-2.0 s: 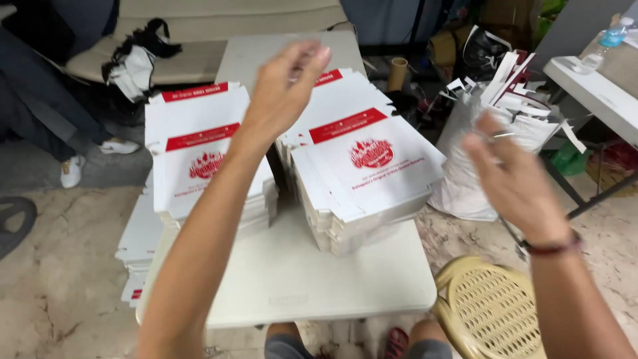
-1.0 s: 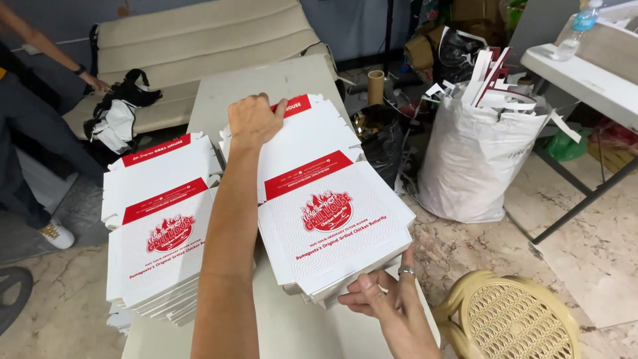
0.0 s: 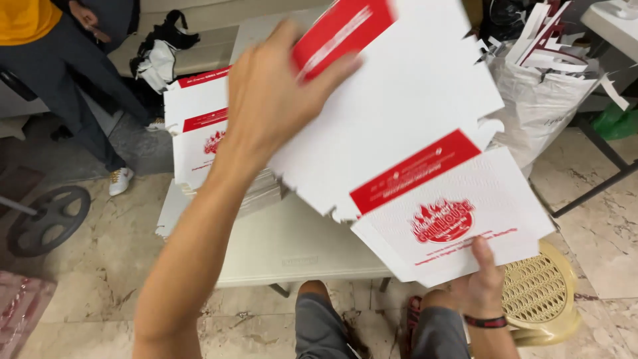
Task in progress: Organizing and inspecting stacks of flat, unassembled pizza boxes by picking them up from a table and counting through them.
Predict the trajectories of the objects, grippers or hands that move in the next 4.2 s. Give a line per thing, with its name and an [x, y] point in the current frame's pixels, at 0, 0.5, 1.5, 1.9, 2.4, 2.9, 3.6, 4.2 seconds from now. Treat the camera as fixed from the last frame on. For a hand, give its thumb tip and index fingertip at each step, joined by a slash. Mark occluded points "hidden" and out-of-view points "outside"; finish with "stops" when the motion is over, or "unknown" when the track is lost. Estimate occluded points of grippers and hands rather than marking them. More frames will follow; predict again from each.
bundle of flat white-and-red pizza boxes: [411, 165] [329, 263] [343, 218] [345, 216] [353, 237] outside outside outside
left hand: [358, 59]/[306, 60] [214, 255]/[183, 233] [270, 229]/[246, 203] [276, 226]/[260, 211] [286, 256]/[269, 269] outside [313, 355]/[315, 347] [388, 343]/[381, 357]
right hand: [479, 241]/[482, 204] [425, 277]/[408, 237] [452, 205]/[493, 150] [445, 202]/[458, 157] [441, 224]/[464, 213] [460, 348]/outside [419, 326]/[438, 341] outside

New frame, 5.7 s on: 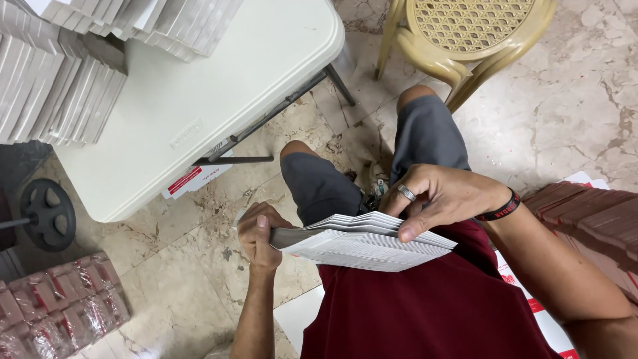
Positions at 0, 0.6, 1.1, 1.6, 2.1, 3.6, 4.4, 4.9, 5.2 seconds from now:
bundle of flat white-and-red pizza boxes: [351, 242] [348, 236] [347, 238] [345, 242] [343, 239] [338, 235] stops
left hand: [260, 218]/[291, 237] [265, 218]/[289, 237] [267, 218]/[287, 234] [268, 218]/[287, 234] [269, 219]/[287, 235] [271, 217]/[285, 233] [272, 217]/[285, 233] stops
right hand: [395, 242]/[371, 234] [398, 205]/[371, 210] [394, 247]/[363, 214] [393, 216]/[357, 226] [392, 252]/[357, 217] [382, 259]/[355, 213] [374, 212]/[351, 209] [379, 247]/[358, 210] [372, 212]/[348, 212]

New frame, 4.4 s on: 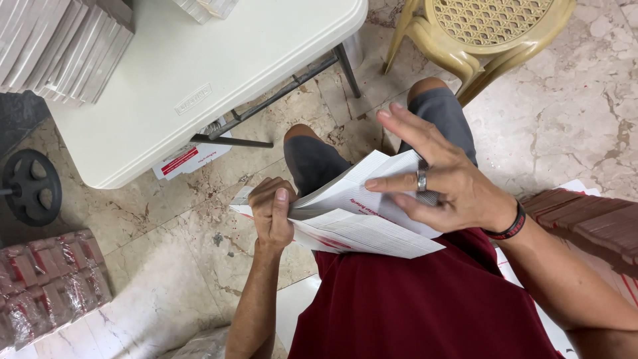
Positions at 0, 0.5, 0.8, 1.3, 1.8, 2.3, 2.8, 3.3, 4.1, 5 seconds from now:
right hand: [391, 190]/[369, 184] [393, 227]/[375, 186] [387, 192]/[365, 187] [388, 226]/[369, 184] [382, 236]/[366, 190] [378, 203]/[368, 189] [381, 213]/[364, 195] [375, 206]/[366, 192] [375, 222]/[361, 194] [369, 225]/[357, 200]

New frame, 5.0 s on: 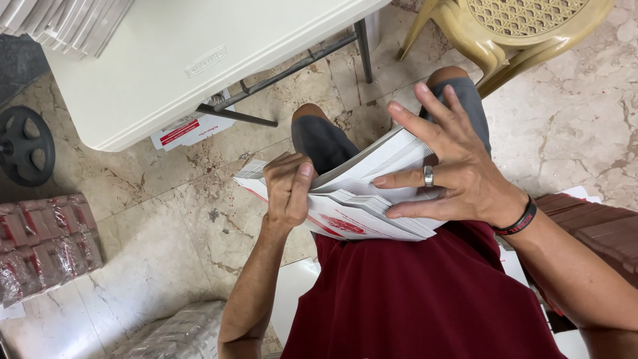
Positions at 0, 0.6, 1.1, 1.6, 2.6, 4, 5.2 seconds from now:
bundle of flat white-and-red pizza boxes: [349, 196] [351, 195] [347, 196] [372, 177] outside outside outside
left hand: [306, 165]/[306, 188] [308, 163]/[307, 188] [315, 144]/[320, 169] [384, 117]/[377, 99] outside outside outside
right hand: [383, 209]/[375, 181] [386, 201]/[379, 180] [397, 182]/[385, 150] [434, 148]/[466, 120] outside outside outside

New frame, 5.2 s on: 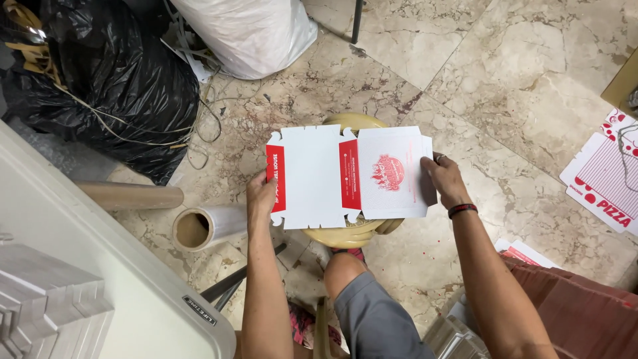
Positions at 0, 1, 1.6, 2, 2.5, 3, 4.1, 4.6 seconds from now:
bundle of flat white-and-red pizza boxes: [349, 176] [350, 178] [353, 176] [351, 177] [349, 176] [323, 214] stops
left hand: [281, 179]/[275, 168] [286, 136]/[289, 132] [292, 133]/[291, 131] [285, 127]/[271, 123] [276, 166]/[273, 160] outside/[313, 317] outside outside
right hand: [416, 158]/[425, 154] [421, 210]/[423, 208] [421, 207]/[421, 209] [415, 206]/[426, 206] [422, 183]/[430, 167] [376, 199]/[382, 168] outside unknown

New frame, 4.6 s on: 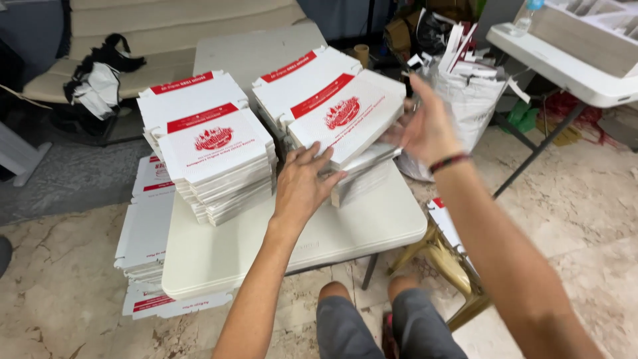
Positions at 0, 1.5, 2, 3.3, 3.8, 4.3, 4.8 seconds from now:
bundle of flat white-and-red pizza boxes: [327, 101] [335, 199] [359, 191] outside outside outside outside
left hand: [344, 173]/[331, 149] [250, 227]/[240, 212] [307, 232]/[295, 244] [324, 341]/[303, 314] [374, 306]/[373, 337] [363, 310]/[370, 351] [354, 335]/outside
right hand: [413, 74]/[398, 93] [428, 179]/[431, 137] [437, 175]/[444, 160] [395, 333]/[422, 326] [405, 342]/[425, 332] outside/[483, 349] outside

